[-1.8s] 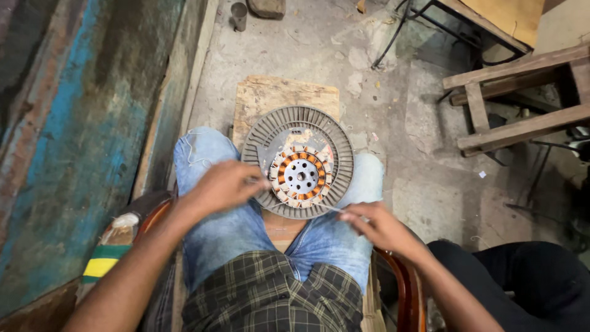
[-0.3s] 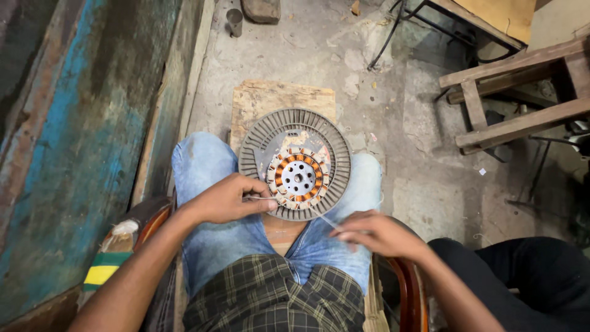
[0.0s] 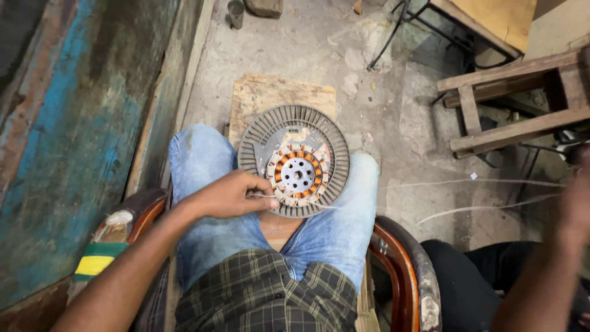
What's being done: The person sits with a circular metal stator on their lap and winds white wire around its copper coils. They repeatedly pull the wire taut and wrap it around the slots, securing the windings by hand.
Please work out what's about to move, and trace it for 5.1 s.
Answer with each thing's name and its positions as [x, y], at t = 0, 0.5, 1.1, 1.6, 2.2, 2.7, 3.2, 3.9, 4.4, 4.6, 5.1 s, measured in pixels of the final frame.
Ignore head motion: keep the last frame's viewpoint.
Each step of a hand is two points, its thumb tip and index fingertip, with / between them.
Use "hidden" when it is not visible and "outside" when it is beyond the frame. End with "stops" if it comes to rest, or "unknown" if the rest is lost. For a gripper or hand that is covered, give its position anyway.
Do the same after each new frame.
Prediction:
white winding string: [387, 187] [335, 190] [288, 195] [290, 193] [293, 190] [295, 186] [295, 181] [299, 181] [297, 185] [295, 181] [324, 193]
left hand: [275, 208]/[270, 206] [271, 206]/[281, 200] [278, 198]/[284, 197] [282, 200]/[287, 195] [287, 191]/[295, 189] [281, 195]/[283, 175] [284, 205]/[284, 185] [282, 201]/[298, 190] [282, 203]/[295, 189] [281, 207]/[295, 187] [284, 211]/[291, 186]
right hand: [487, 179]/[488, 164] [375, 186]/[374, 185] [308, 207]/[299, 194] [308, 203]/[304, 188] [298, 212]/[295, 199] [298, 199]/[298, 193] [297, 186]/[303, 183] [300, 180]/[307, 176] [300, 180]/[307, 177] [299, 178]/[306, 175] [336, 185]/[345, 177]

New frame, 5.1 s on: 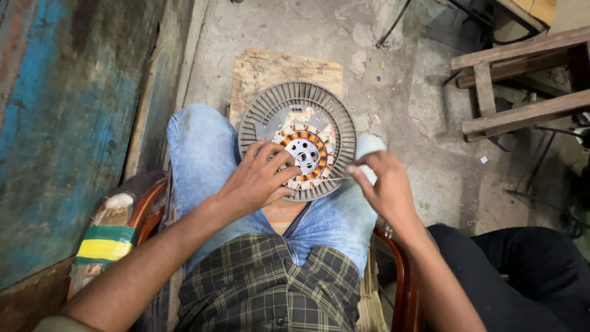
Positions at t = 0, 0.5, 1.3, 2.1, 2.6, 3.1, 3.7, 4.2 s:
white winding string: [330, 179] [312, 232] [304, 207] [299, 207] [296, 197] [297, 202] [297, 197] [299, 216]
left hand: [289, 196]/[297, 172] [291, 197]/[298, 173] [290, 196]/[295, 177] [288, 193]/[302, 175] [289, 190]/[294, 183] [287, 194]/[294, 171] [286, 194]/[291, 172] [287, 232]/[284, 229]
right hand: [343, 171]/[352, 163] [334, 274]/[338, 275] [300, 220]/[292, 225] [289, 246]/[293, 238] [289, 225]/[294, 234] [284, 223]/[288, 237] [276, 237]/[283, 241] [346, 213]/[335, 223]

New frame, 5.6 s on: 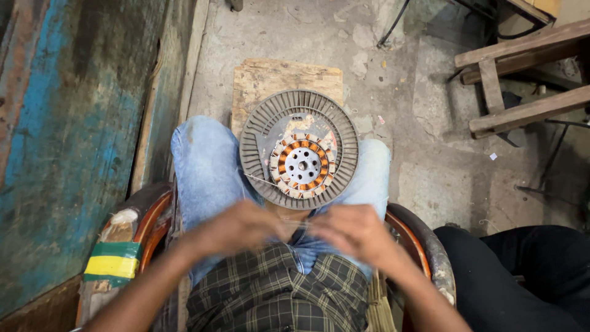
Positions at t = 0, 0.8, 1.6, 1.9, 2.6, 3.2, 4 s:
white winding string: [290, 219] [244, 139] [241, 141] [236, 143] [237, 137] [231, 138] [218, 141]
left hand: [273, 233]/[285, 217] [170, 127]/[177, 127] [265, 199]/[243, 159] [221, 166]/[234, 169] [162, 128]/[168, 127] [162, 131]/[159, 125] [277, 226]/[279, 194]
right hand: [319, 230]/[319, 223] [395, 175]/[398, 173] [347, 206]/[347, 198] [367, 190]/[366, 183] [401, 166]/[399, 162] [397, 168]/[396, 163] [321, 232]/[320, 227]

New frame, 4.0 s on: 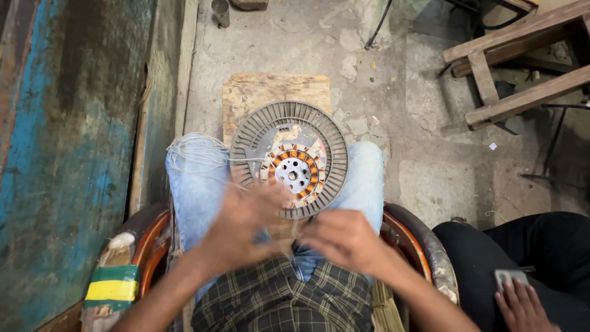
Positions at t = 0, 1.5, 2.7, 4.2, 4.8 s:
left hand: [271, 234]/[271, 203] [160, 156]/[149, 142] [191, 166]/[164, 143] [254, 222]/[261, 224] [256, 215]/[267, 212]
right hand: [314, 238]/[313, 232] [370, 185]/[370, 179] [377, 182]/[375, 178] [330, 230]/[328, 222] [325, 227]/[324, 222]

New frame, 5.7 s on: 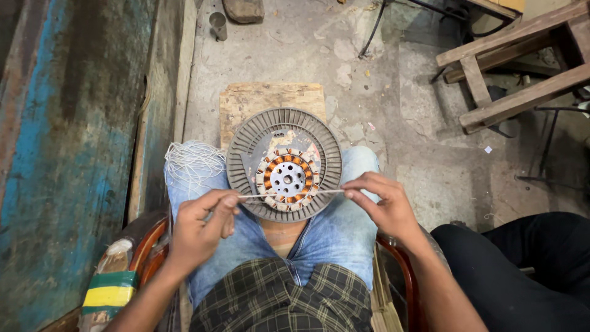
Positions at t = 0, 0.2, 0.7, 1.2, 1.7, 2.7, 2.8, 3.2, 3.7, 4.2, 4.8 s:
left hand: [233, 202]/[242, 202] [236, 208]/[244, 209] [307, 295]/[303, 276] [292, 241]/[292, 229] [282, 225]/[282, 219] [286, 226]/[285, 234] [282, 219]/[283, 225] [272, 212]/[273, 208] [276, 215]/[275, 211] [278, 221]/[277, 215] [282, 218]/[282, 203]
right hand: [346, 197]/[343, 188] [348, 191]/[346, 183] [362, 178]/[360, 167] [307, 236]/[302, 223] [311, 218]/[317, 211] [302, 216]/[304, 211] [302, 209]/[303, 205] [305, 181]/[309, 179] [301, 185]/[306, 184] [303, 170]/[309, 172] [297, 178]/[305, 177]

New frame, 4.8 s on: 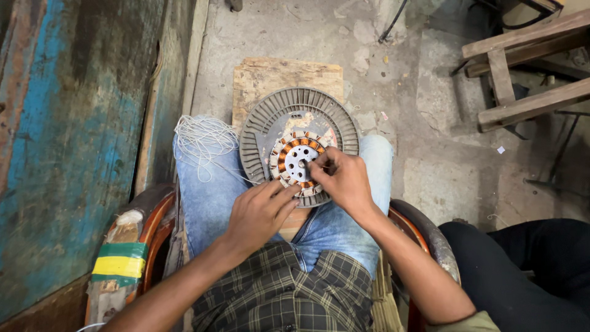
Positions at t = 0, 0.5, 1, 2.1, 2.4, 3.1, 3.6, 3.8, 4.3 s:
left hand: [295, 204]/[296, 189] [300, 209]/[302, 198] [304, 218]/[309, 219] [309, 244]/[315, 256] [297, 215]/[297, 197] [300, 212]/[309, 211] [296, 210]/[299, 207] [293, 210]/[295, 204] [284, 193]/[306, 212]
right hand: [312, 165]/[320, 165] [307, 176]/[315, 171] [280, 301]/[265, 287] [322, 208]/[321, 199] [319, 216]/[316, 205] [315, 239]/[302, 225] [315, 209]/[321, 203] [312, 214]/[315, 211] [300, 256]/[297, 244]

